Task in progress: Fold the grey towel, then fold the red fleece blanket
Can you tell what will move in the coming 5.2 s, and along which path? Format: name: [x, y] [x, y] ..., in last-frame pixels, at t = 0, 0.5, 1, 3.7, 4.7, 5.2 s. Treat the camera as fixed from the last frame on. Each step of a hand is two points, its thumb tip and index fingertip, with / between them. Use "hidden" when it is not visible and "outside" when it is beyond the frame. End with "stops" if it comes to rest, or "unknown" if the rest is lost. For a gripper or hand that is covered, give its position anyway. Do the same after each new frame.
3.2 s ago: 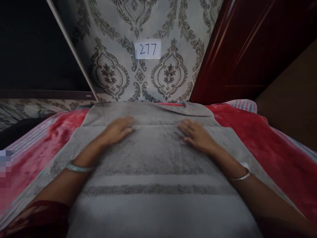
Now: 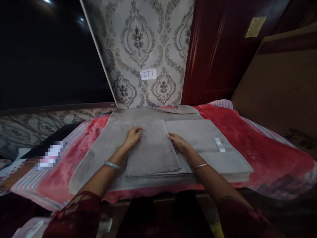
left hand: [141, 133]/[143, 130] [137, 138]/[135, 134] [135, 138]/[134, 133] [142, 145]/[136, 136] [160, 172]/[165, 158] [160, 170]/[165, 158]
right hand: [165, 136]/[163, 135] [171, 141]/[171, 132] [168, 129]/[168, 120] [177, 146]/[179, 134] [156, 136]/[153, 130] [158, 131]/[156, 126]

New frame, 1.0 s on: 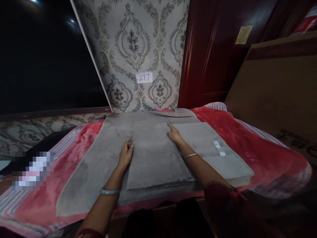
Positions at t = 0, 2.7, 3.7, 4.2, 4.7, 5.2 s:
grey towel: [181, 153] [177, 153] [178, 154] [178, 154] [178, 154] [171, 155]
left hand: [133, 145]/[131, 139] [140, 153]/[134, 143] [161, 182]/[166, 166] [161, 180]/[166, 165] [151, 176]/[155, 166] [134, 165]/[127, 156]
right hand: [166, 133]/[166, 124] [177, 152]/[178, 139] [155, 142]/[151, 136] [156, 137]/[154, 131] [169, 131]/[168, 127] [209, 141]/[208, 134]

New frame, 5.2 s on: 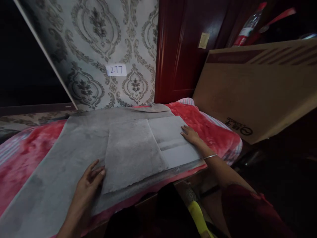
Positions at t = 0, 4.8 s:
left hand: [108, 169]/[100, 160] [127, 136]/[129, 127]
right hand: [182, 133]/[181, 127] [138, 185]/[127, 175]

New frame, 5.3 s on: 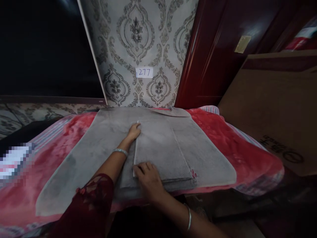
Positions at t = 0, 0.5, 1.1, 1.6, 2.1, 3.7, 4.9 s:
grey towel: [161, 151] [161, 149] [160, 150] [161, 152] [158, 150] [124, 177] [149, 156]
left hand: [140, 130]/[142, 123] [138, 130]/[140, 123] [138, 130]/[140, 123] [153, 146]/[153, 133] [148, 159]/[147, 147] [92, 187]/[89, 183] [126, 141]/[120, 142]
right hand: [138, 174]/[132, 167] [138, 171]/[133, 167] [137, 178]/[133, 174] [157, 169]/[153, 164] [168, 163]/[166, 152] [165, 143]/[164, 137] [174, 144]/[176, 146]

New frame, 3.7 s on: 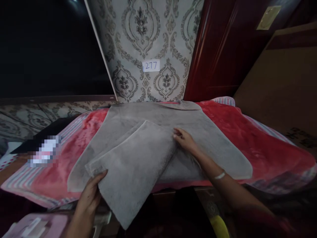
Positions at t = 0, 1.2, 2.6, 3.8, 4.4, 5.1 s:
grey towel: [135, 165] [157, 148] stops
left hand: [108, 172]/[105, 169] [135, 134]/[130, 134] [139, 133]/[137, 127] [141, 130]/[139, 125] [148, 129]/[147, 123] [152, 135]/[150, 127]
right hand: [173, 136]/[171, 130] [182, 137]/[184, 138] [168, 140]/[166, 131] [171, 131]/[172, 124] [171, 128]/[170, 122] [166, 132]/[165, 126]

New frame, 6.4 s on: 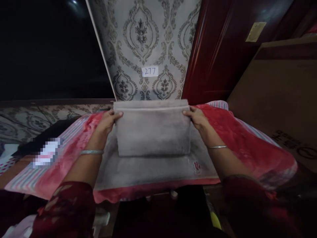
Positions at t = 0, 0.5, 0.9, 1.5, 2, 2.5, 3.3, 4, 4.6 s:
grey towel: [153, 129] [149, 151] stops
left hand: [125, 115]/[122, 113] [107, 167]/[115, 163] [147, 140]/[147, 131] [146, 137]/[142, 131] [131, 136]/[128, 130] [153, 158]/[151, 146] [144, 140]/[144, 132] [146, 133]/[144, 128] [118, 146]/[116, 144]
right hand: [181, 113]/[180, 109] [190, 166]/[180, 162] [170, 135]/[169, 124] [162, 137]/[161, 130] [161, 136]/[161, 130] [161, 152]/[162, 142] [167, 133]/[166, 126] [165, 133]/[166, 128] [182, 136]/[182, 133]

